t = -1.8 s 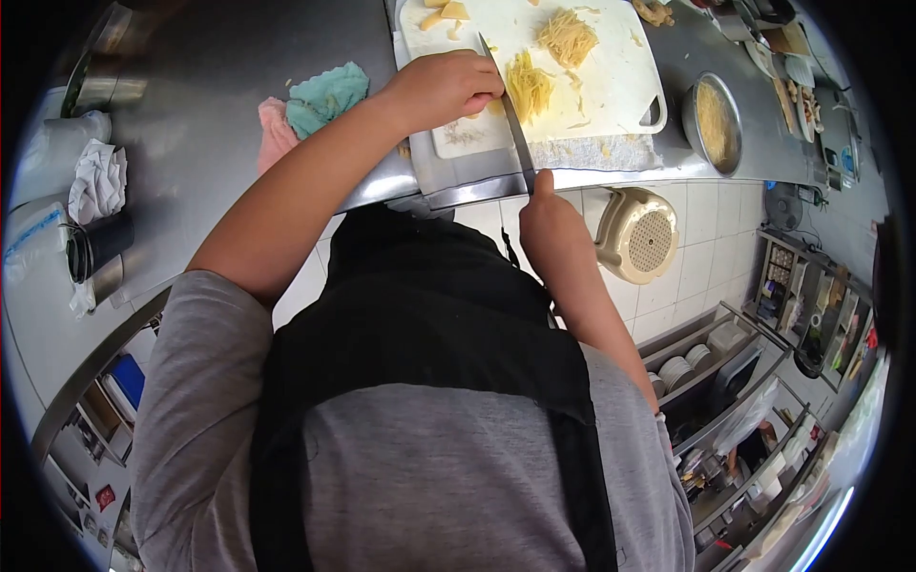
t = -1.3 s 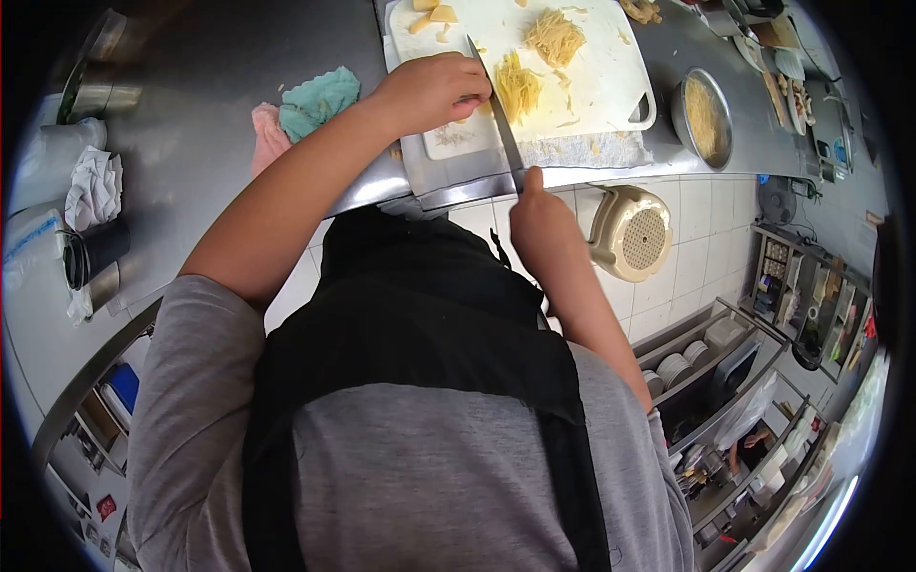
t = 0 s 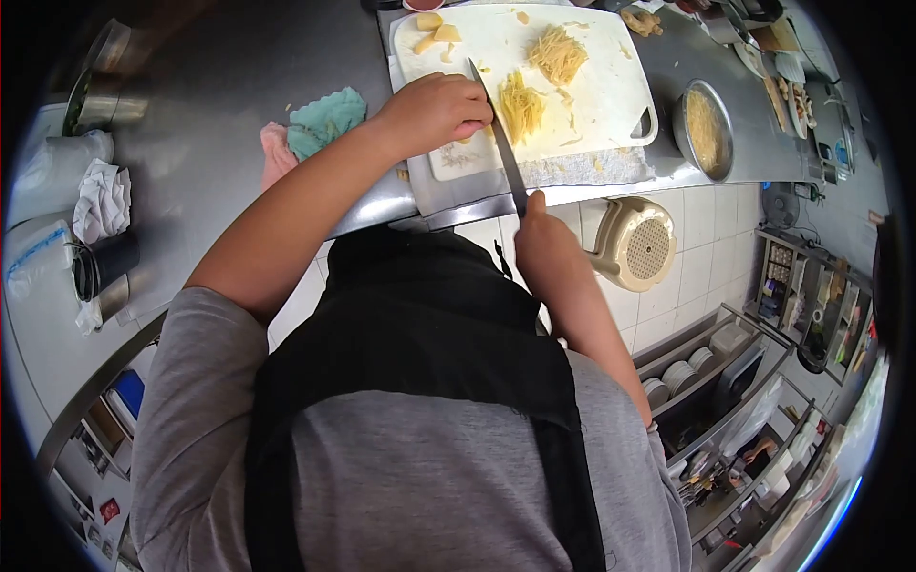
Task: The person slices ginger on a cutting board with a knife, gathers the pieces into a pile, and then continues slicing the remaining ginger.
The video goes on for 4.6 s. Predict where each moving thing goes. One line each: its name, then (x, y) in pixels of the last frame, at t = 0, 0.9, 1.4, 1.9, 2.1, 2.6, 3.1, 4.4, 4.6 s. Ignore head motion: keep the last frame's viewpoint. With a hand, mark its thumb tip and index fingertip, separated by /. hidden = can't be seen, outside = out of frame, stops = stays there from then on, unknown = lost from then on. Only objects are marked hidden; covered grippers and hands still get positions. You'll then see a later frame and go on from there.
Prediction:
large kitchen knife: (507, 153) (506, 152) (502, 147) (501, 148) (502, 146) (498, 145) (497, 139) (531, 166) (534, 172)
small peeled ginger piece: (485, 130) (482, 133) hidden hidden hidden hidden hidden (461, 141) (461, 141)
left hand: (475, 128)/(479, 122) (470, 131)/(478, 124) (467, 131)/(476, 122) (464, 133)/(474, 125) (460, 135)/(472, 127) (463, 133)/(475, 125) (468, 131)/(481, 125) (488, 116)/(511, 113) (486, 117)/(519, 116)
right hand: (534, 227)/(537, 216) (530, 225)/(532, 217) (531, 221)/(532, 211) (517, 229)/(528, 209) (524, 228)/(534, 210) (526, 220)/(524, 214) (520, 206)/(523, 201) (548, 238)/(557, 195) (556, 247)/(561, 202)

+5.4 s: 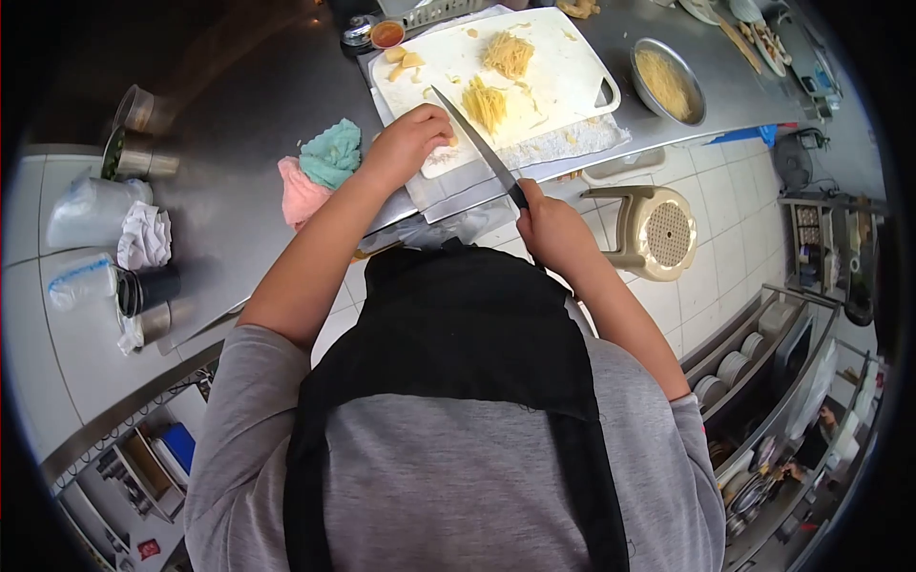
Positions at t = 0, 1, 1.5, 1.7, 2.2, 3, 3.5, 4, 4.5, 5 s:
large kitchen knife: (488, 154) (507, 178) (503, 182) (503, 181) (501, 182) (483, 174) (497, 182) (507, 182) (505, 180) (497, 169)
left hand: (447, 144)/(451, 135) (437, 136)/(455, 131) (448, 142)/(441, 135) (449, 138)/(440, 136) (448, 136)/(433, 128) (447, 139)/(434, 120) (445, 111)/(442, 108) (455, 111)/(453, 108) (455, 137)/(441, 131) (454, 139)/(437, 121)
right hand: (526, 217)/(526, 188) (539, 231)/(539, 190) (532, 234)/(531, 192) (532, 235)/(531, 191) (528, 236)/(529, 193) (512, 220)/(507, 176) (533, 236)/(530, 191) (537, 238)/(538, 195) (536, 235)/(534, 190) (525, 222)/(524, 180)

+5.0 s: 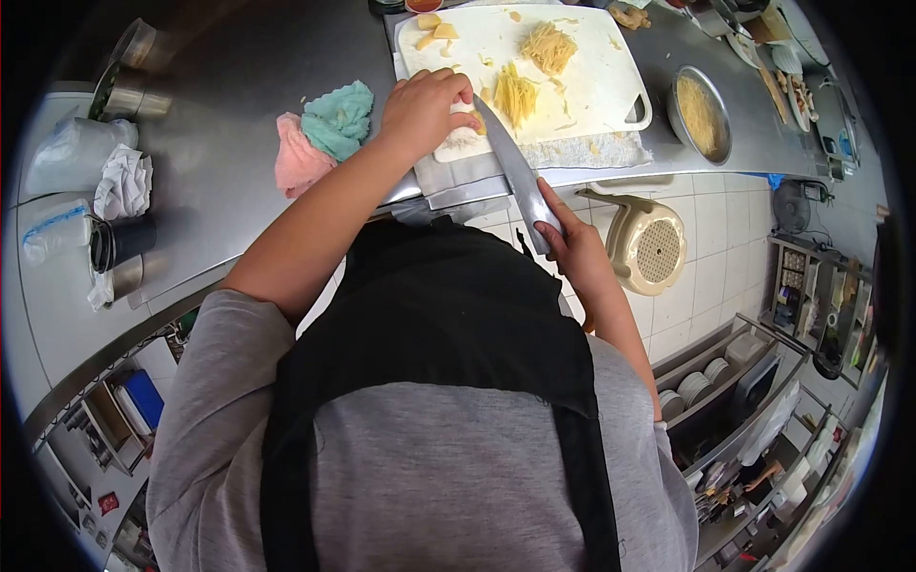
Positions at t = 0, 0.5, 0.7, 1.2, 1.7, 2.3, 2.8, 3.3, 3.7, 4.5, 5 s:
large kitchen knife: (515, 166) (494, 157) (495, 160) (492, 157) (528, 179) (524, 181) (520, 177) (500, 165) stops
left hand: (477, 125)/(462, 102) (474, 122)/(469, 96) (472, 126)/(473, 107) (478, 100)/(478, 95) (470, 99)/(463, 92) (477, 123)/(462, 114) (478, 125)/(461, 116) (472, 119)/(466, 102) (473, 121)/(471, 107) (472, 110)/(476, 107) (454, 100)/(455, 98)
right hand: (534, 227)/(541, 183) (510, 204)/(514, 160) (510, 203)/(514, 157) (516, 213)/(519, 166) (549, 244)/(555, 199) (543, 243)/(550, 198) (539, 240)/(545, 194) (516, 215)/(521, 170) (518, 219)/(521, 172) (540, 236)/(533, 189) (559, 250)/(541, 206)

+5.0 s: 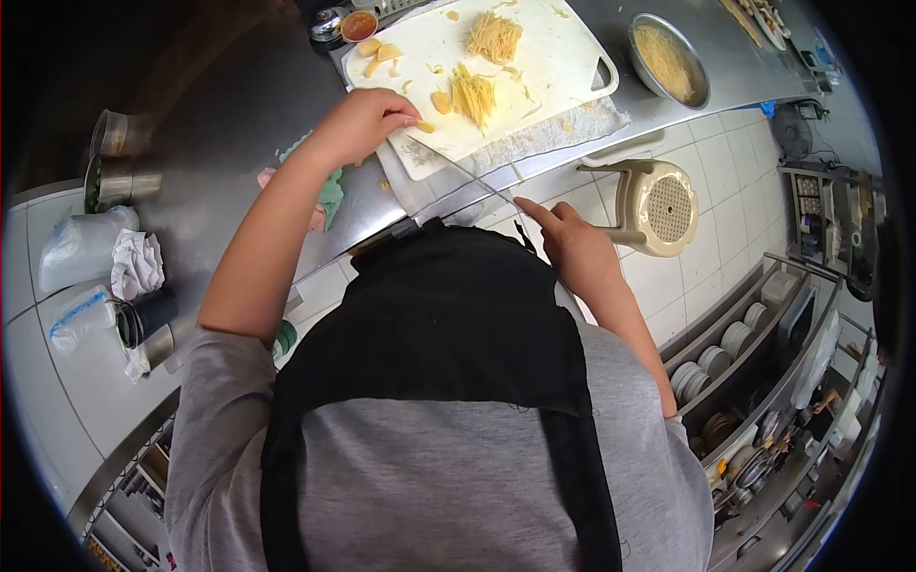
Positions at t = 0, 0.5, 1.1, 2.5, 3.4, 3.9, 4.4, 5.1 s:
large kitchen knife: (469, 174) (538, 200) (488, 151) (473, 152) (466, 145) (463, 141) (460, 139) (450, 133)
small peeled ginger piece: (425, 127) (444, 109) (443, 134) stops
thin ginger slice: (441, 102) (444, 108) (443, 132) (448, 136) (451, 137) (450, 137) (450, 137) hidden
left hand: (410, 119)/(412, 116) (440, 99)/(440, 92) (426, 140)/(428, 123) (435, 138)/(442, 129) (435, 141)/(443, 131) unknown
right hand: (551, 238)/(522, 200) (583, 271)/(574, 226) (537, 225)/(525, 177) (522, 208)/(519, 199) (510, 204)/(507, 196) (507, 199)/(504, 190) (508, 201)/(503, 187) (496, 192)/(494, 184)

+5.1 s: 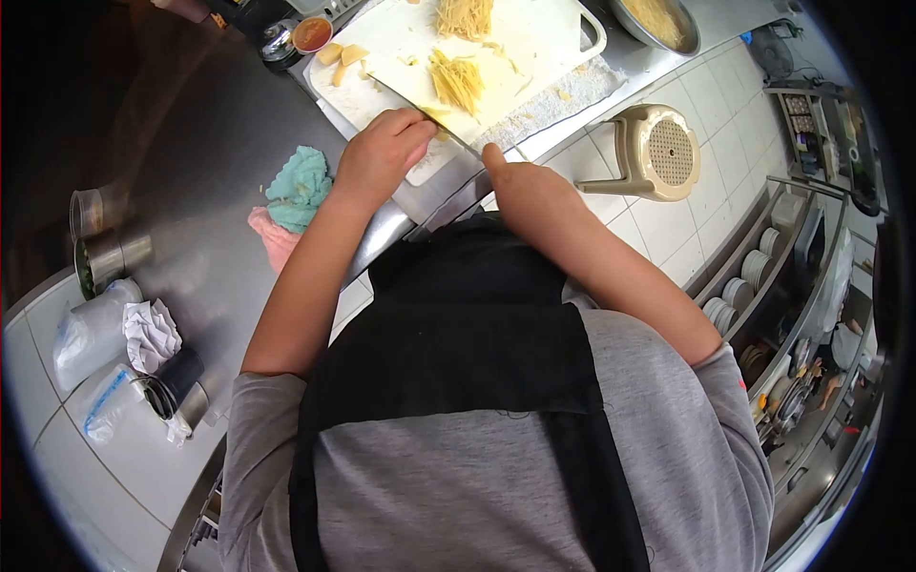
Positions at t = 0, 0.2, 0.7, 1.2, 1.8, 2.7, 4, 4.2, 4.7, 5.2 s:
large kitchen knife: (442, 129) (438, 127) (435, 127) (434, 126) (440, 130) (426, 125) (465, 131) (464, 129) (488, 161) (597, 159)
left hand: (422, 143)/(429, 128) (423, 145)/(430, 131) (424, 145)/(430, 132) (424, 145)/(429, 133) (422, 148)/(425, 135) (421, 148)/(425, 137) (427, 95)/(444, 92) (433, 108)/(443, 108) (448, 87)/(446, 79) (464, 10)/outside
right hand: (505, 183)/(501, 175) (506, 184)/(505, 175) (505, 184)/(502, 175) (501, 183)/(498, 176) (498, 183)/(497, 173) (491, 184)/(489, 177) (508, 173)/(508, 158) (510, 175)/(512, 161) (544, 233)/(552, 195) (624, 256)/(637, 225)

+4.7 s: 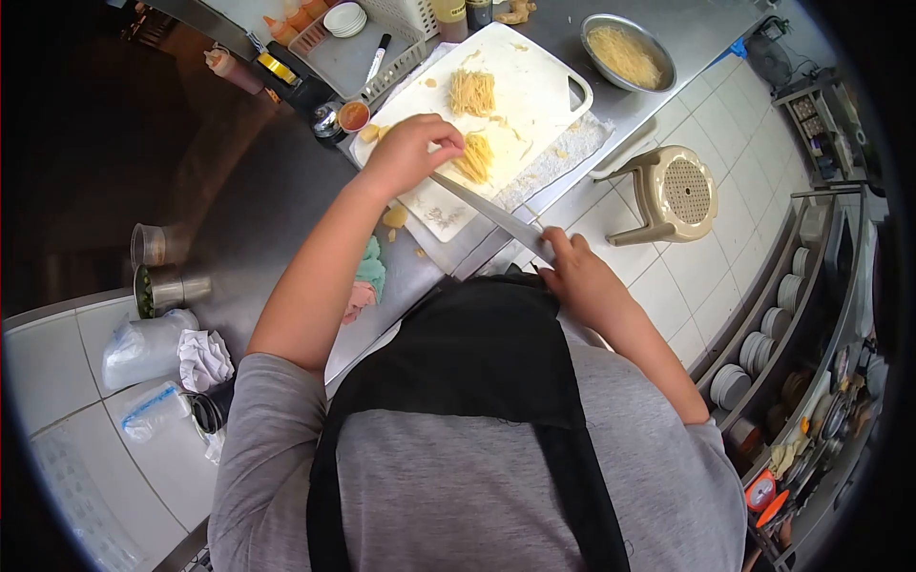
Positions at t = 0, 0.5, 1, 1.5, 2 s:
large kitchen knife: (497, 216) (589, 203) (633, 224) (629, 230) (604, 232)
bunch of yellow ginger strips: (472, 156) (469, 155) (475, 162) (470, 167) (438, 93)
left hand: (460, 159)/(458, 153) (470, 90)/(437, 67) (454, 168)/(498, 137) (455, 169)/(462, 158) (441, 98)/(426, 108)
right hand: (547, 272)/(551, 239) (623, 286)/(632, 256) (659, 289)/(664, 268) (648, 297)/(655, 276) (629, 303)/(636, 282)

